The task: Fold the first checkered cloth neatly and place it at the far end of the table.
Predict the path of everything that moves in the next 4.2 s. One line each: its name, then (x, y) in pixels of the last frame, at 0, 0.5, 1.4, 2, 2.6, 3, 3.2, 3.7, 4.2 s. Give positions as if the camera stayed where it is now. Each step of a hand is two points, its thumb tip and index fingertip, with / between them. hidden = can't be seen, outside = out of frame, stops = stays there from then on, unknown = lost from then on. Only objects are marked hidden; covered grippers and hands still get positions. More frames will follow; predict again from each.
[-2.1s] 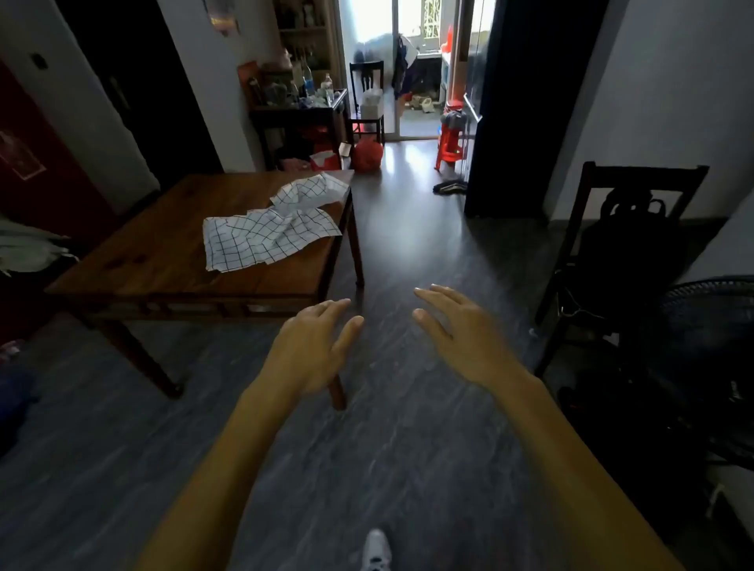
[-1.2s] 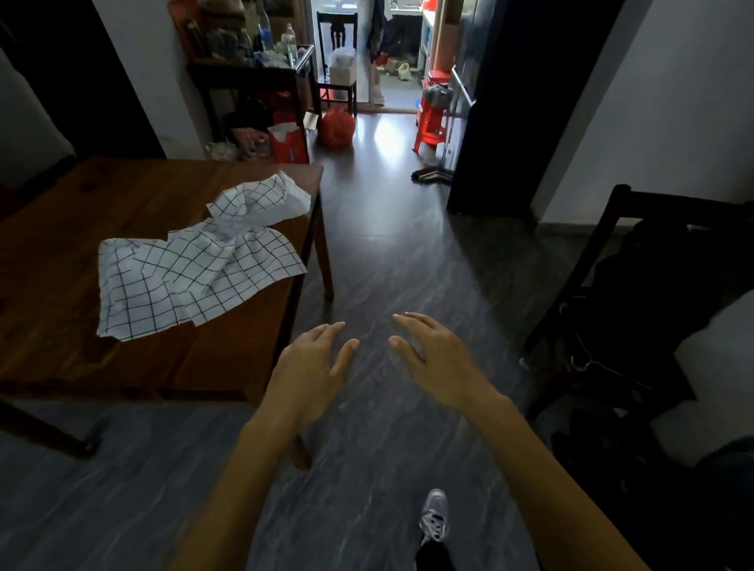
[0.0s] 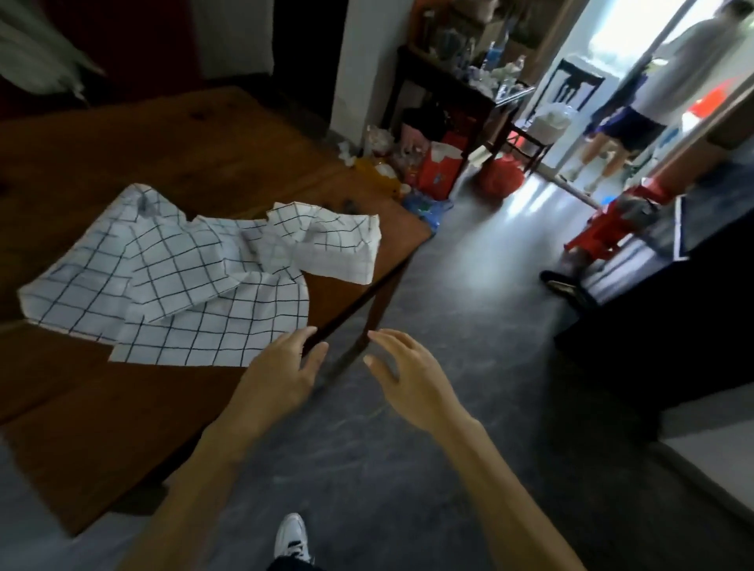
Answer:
white checkered cloth: (322, 241) (322, 241) (322, 241) (323, 207) (309, 117) (267, 126) (265, 125) (303, 110) (309, 111)
left hand: (326, 341)/(316, 321) (288, 282)/(273, 277) (319, 224)/(302, 211) (310, 164)/(302, 171) (313, 82)/(301, 91) (273, 114)/(252, 93) (236, 94)/(226, 96) (286, 42)/(286, 8) (295, 90)/(300, 84)
right hand: (366, 356)/(367, 330) (309, 276)/(305, 259) (341, 225)/(335, 207) (329, 210)/(326, 178) (279, 133)/(301, 101) (305, 118)/(297, 106) (319, 95)/(308, 80) (307, 45)/(300, 36) (312, 42)/outside

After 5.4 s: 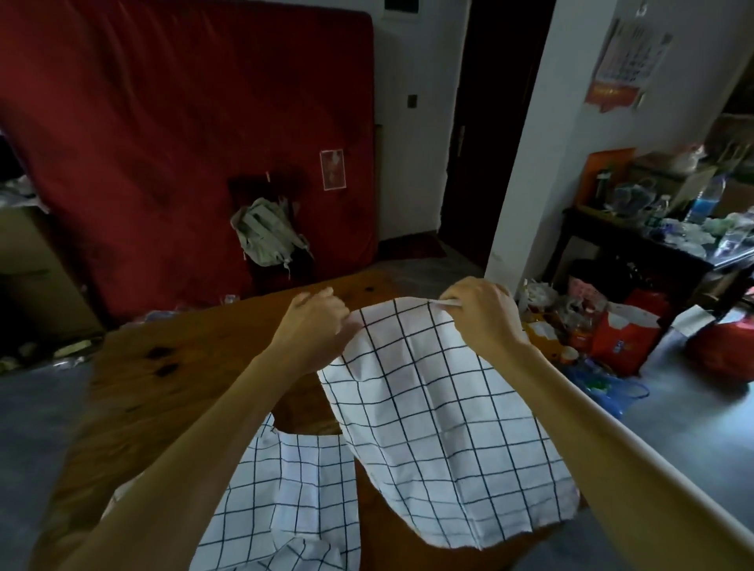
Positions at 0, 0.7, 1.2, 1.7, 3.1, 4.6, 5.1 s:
white checkered cloth: (445, 418) (419, 361) (440, 388) (441, 471) (408, 448) (384, 445) (384, 445)
left hand: (364, 321)/(346, 330) (357, 260)/(355, 262) (360, 338)/(361, 343) (378, 512)/(374, 514) (358, 447)/(354, 456) (374, 465)/(354, 445) (368, 469)/(344, 455)
right hand: (444, 303)/(439, 299) (456, 257)/(454, 261) (479, 330)/(475, 320) (519, 486)/(513, 475) (447, 420)/(458, 424) (398, 454)/(395, 432) (396, 454)/(394, 430)

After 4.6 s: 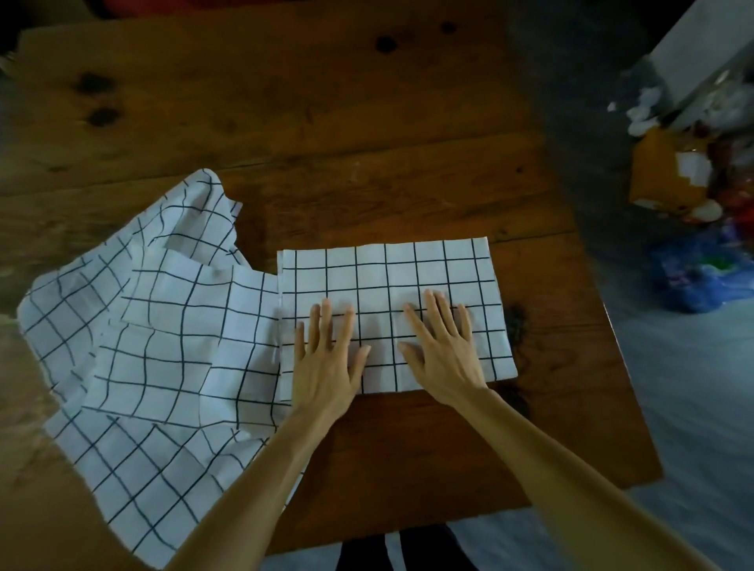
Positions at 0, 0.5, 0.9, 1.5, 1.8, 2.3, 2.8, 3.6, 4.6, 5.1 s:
left hand: (364, 346)/(345, 308) (355, 348)/(329, 315) (355, 350)/(329, 317) (367, 353)/(341, 314) (368, 352)/(343, 313) (416, 337)/(398, 298) (347, 343)/(326, 305) (357, 369)/(342, 325) (376, 395)/(371, 386) (377, 390)/(370, 381)
right hand: (403, 339)/(411, 303) (399, 341)/(409, 301) (401, 340)/(411, 301) (421, 342)/(436, 302) (372, 341)/(372, 303) (426, 339)/(433, 297) (423, 338)/(433, 297) (426, 338)/(434, 297) (399, 400)/(400, 377) (407, 376)/(405, 366)

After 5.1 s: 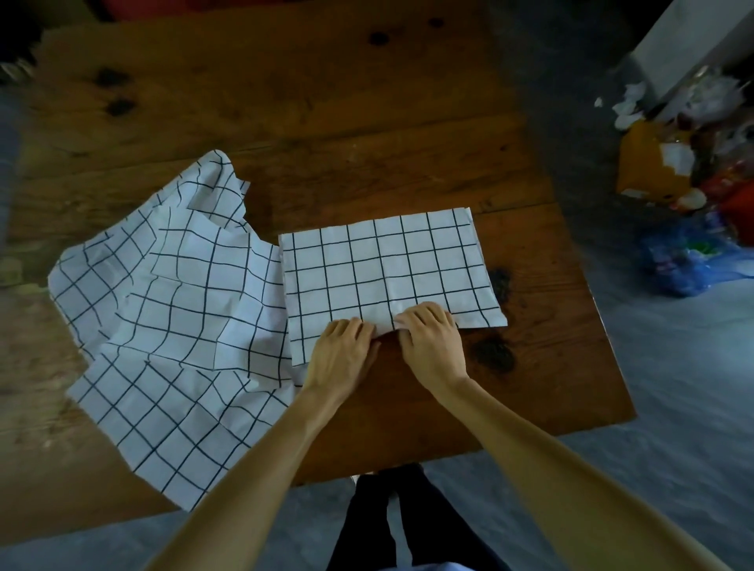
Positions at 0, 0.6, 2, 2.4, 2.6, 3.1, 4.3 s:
white checkered cloth: (389, 279) (400, 256) (473, 241) (467, 243) (455, 236) (440, 257) (425, 206)
left hand: (375, 342)/(369, 334) (377, 281)/(381, 282) (367, 221)/(355, 234) (466, 181)/(457, 198) (456, 174)/(457, 198) (446, 172)/(440, 193) (418, 125)/(419, 136)
right hand: (402, 330)/(400, 321) (433, 267)/(414, 252) (552, 171)/(536, 139) (509, 169)/(474, 158) (522, 141)/(494, 130) (490, 146)/(475, 139) (446, 107)/(438, 86)

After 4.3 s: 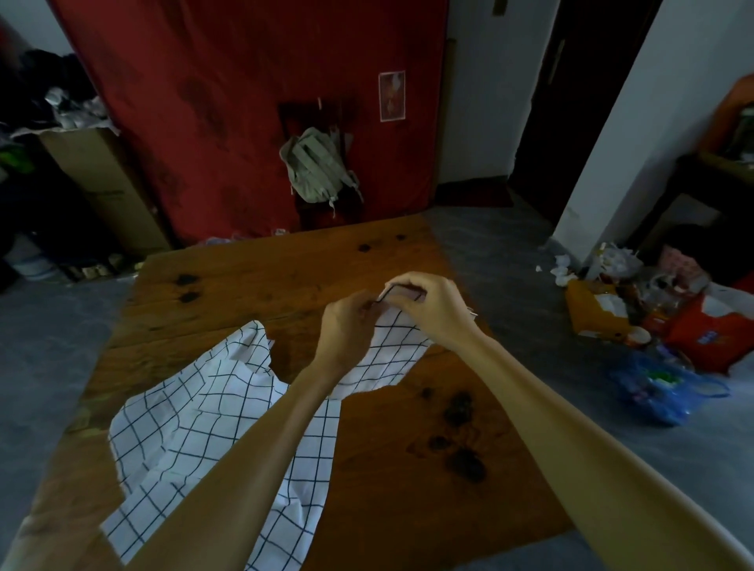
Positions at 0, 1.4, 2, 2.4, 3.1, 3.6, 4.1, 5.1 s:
white checkered cloth: (391, 344) (392, 329) (406, 330) (404, 328) (415, 329) (422, 341) (410, 340) (428, 318)
left hand: (378, 303)/(380, 308) (349, 282)/(352, 305) (367, 291)/(373, 285) (368, 289)/(372, 281) (378, 293)/(387, 287) (395, 291)/(405, 287) (393, 293)/(396, 306) (361, 312)/(359, 316)
right hand: (389, 296)/(385, 288) (435, 291)/(433, 285) (442, 292)/(443, 286) (449, 291)/(444, 285) (434, 284)/(426, 280) (412, 285)/(406, 277) (401, 275)/(398, 269) (466, 240)/(464, 236)

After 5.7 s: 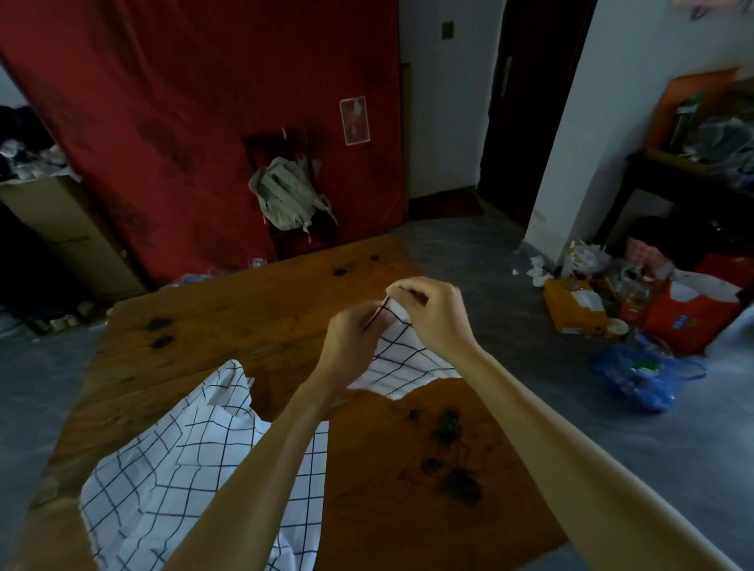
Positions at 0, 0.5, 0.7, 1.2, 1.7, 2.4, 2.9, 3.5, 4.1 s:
white checkered cloth: (398, 357) (394, 340) (388, 333) (378, 334) (389, 350) (368, 340) (376, 350) (369, 335) (363, 338)
left hand: (388, 311)/(385, 329) (359, 331)/(345, 354) (365, 322)/(353, 339) (355, 306)/(369, 314) (368, 292)/(366, 322) (341, 280)/(346, 283) (366, 297)/(371, 298) (342, 308)/(342, 301) (329, 304)/(333, 298)
right hand: (394, 291)/(389, 289) (408, 265)/(405, 259) (405, 264)/(402, 259) (398, 280)/(383, 296) (390, 303)/(385, 300) (401, 328)/(401, 329) (374, 310)/(369, 317) (387, 290)/(381, 299) (389, 287)/(381, 294)

